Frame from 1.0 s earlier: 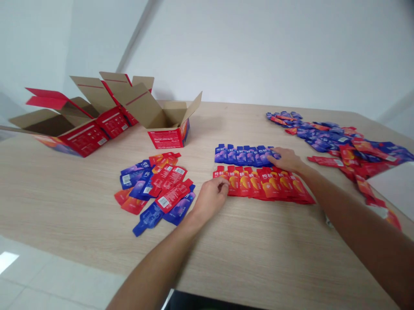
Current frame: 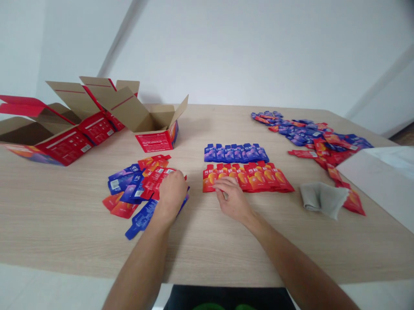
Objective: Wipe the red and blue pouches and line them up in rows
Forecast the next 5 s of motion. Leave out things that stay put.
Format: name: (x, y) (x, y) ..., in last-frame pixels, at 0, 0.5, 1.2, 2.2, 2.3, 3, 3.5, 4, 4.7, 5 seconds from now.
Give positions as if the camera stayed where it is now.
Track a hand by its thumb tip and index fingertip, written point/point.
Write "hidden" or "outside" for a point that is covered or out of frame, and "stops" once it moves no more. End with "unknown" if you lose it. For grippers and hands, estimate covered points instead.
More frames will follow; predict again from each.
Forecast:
red pouch: (181, 192) (212, 185) (221, 184) (251, 175) (252, 176) (248, 175) stops
blue pouch: (183, 202) (183, 202) (183, 202) (183, 202) (183, 202) (178, 212) (194, 203) (218, 181) (250, 149) (247, 151)
left hand: (178, 182)/(180, 181) (206, 169)/(207, 172) (215, 174)/(212, 183) (217, 183)/(221, 185) (215, 183)/(219, 185) (189, 202)/(189, 191) (203, 191)/(197, 185) (218, 183)/(216, 184) (215, 183)/(216, 182) (214, 184)/(216, 182)
right hand: (218, 190)/(210, 189) (220, 185)/(217, 186) (226, 180)/(223, 184) (257, 170)/(256, 169) (257, 171)/(256, 171) (247, 172)/(244, 174) (206, 202)/(205, 201) (218, 187)/(216, 188) (255, 152)/(256, 149) (251, 152)/(253, 150)

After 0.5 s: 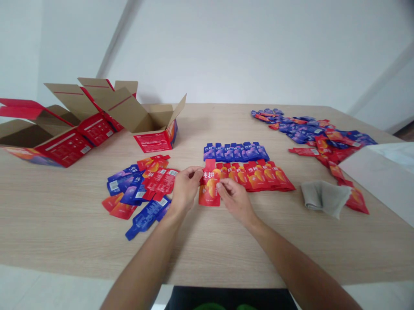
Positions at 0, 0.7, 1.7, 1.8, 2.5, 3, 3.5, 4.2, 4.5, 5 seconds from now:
red pouch: (210, 185) (219, 184) (251, 175) (251, 175) (246, 174) stops
blue pouch: (164, 211) (164, 211) (164, 211) (164, 211) (176, 213) (191, 204) (215, 181) (249, 148) (247, 150) (244, 152)
left hand: (204, 169)/(205, 172) (214, 174)/(210, 183) (216, 183)/(220, 185) (214, 183)/(219, 184) (188, 203)/(188, 192) (202, 191)/(196, 186) (216, 183)/(215, 183) (214, 183)/(215, 182) (213, 184)/(215, 182) (209, 185)/(213, 185)
right hand: (218, 185)/(215, 186) (225, 180)/(222, 184) (257, 169)/(256, 168) (257, 170)/(256, 170) (246, 172)/(244, 173) (205, 202)/(203, 202) (217, 187)/(215, 188) (254, 151)/(256, 147) (251, 150)/(253, 148) (250, 153)/(250, 153)

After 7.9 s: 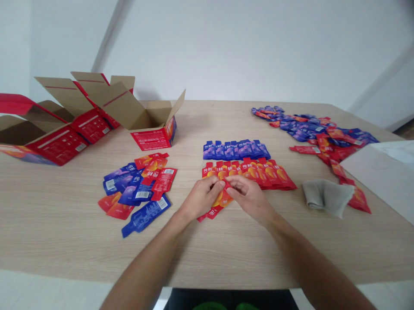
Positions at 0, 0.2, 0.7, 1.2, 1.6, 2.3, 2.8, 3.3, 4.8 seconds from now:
red pouch: (220, 200) (223, 201) (227, 190) (219, 187) (218, 190) (238, 171) (242, 174) (240, 176) (242, 170)
red pouch: (164, 181) (164, 181) (164, 181) (164, 181) (164, 181) (164, 181) (164, 181) (164, 181) (223, 182)
left hand: (225, 183)/(218, 194) (228, 187)/(221, 197) (221, 179)/(212, 188) (207, 166)/(206, 175) (207, 166)/(207, 177) (206, 168)/(208, 173) (211, 173)/(211, 180) (201, 180)/(204, 182) (206, 169)/(206, 169)
right hand: (226, 190)/(225, 183) (228, 191)/(228, 193) (237, 179)/(241, 186) (230, 193)/(234, 195) (226, 194)/(228, 199) (246, 176)/(244, 169) (249, 177)/(246, 176) (250, 178)/(247, 179) (238, 177)/(243, 188)

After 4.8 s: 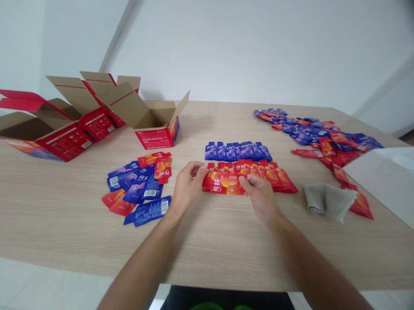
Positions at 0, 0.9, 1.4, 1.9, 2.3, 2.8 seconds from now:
red pouch: (224, 183) (225, 176) (230, 177) (231, 177) (226, 178) (226, 178)
red pouch: (163, 168) (163, 168) (163, 168) (163, 168) (163, 168) (186, 170)
left hand: (209, 168)/(208, 169) (218, 182)/(216, 176) (225, 195)/(231, 184) (223, 197)/(229, 184) (192, 176)/(190, 169) (191, 176)/(185, 171)
right hand: (239, 178)/(244, 189) (233, 184)/(232, 182) (238, 180)/(237, 179) (238, 183)/(238, 183) (233, 183)/(231, 185) (230, 186)/(229, 191)

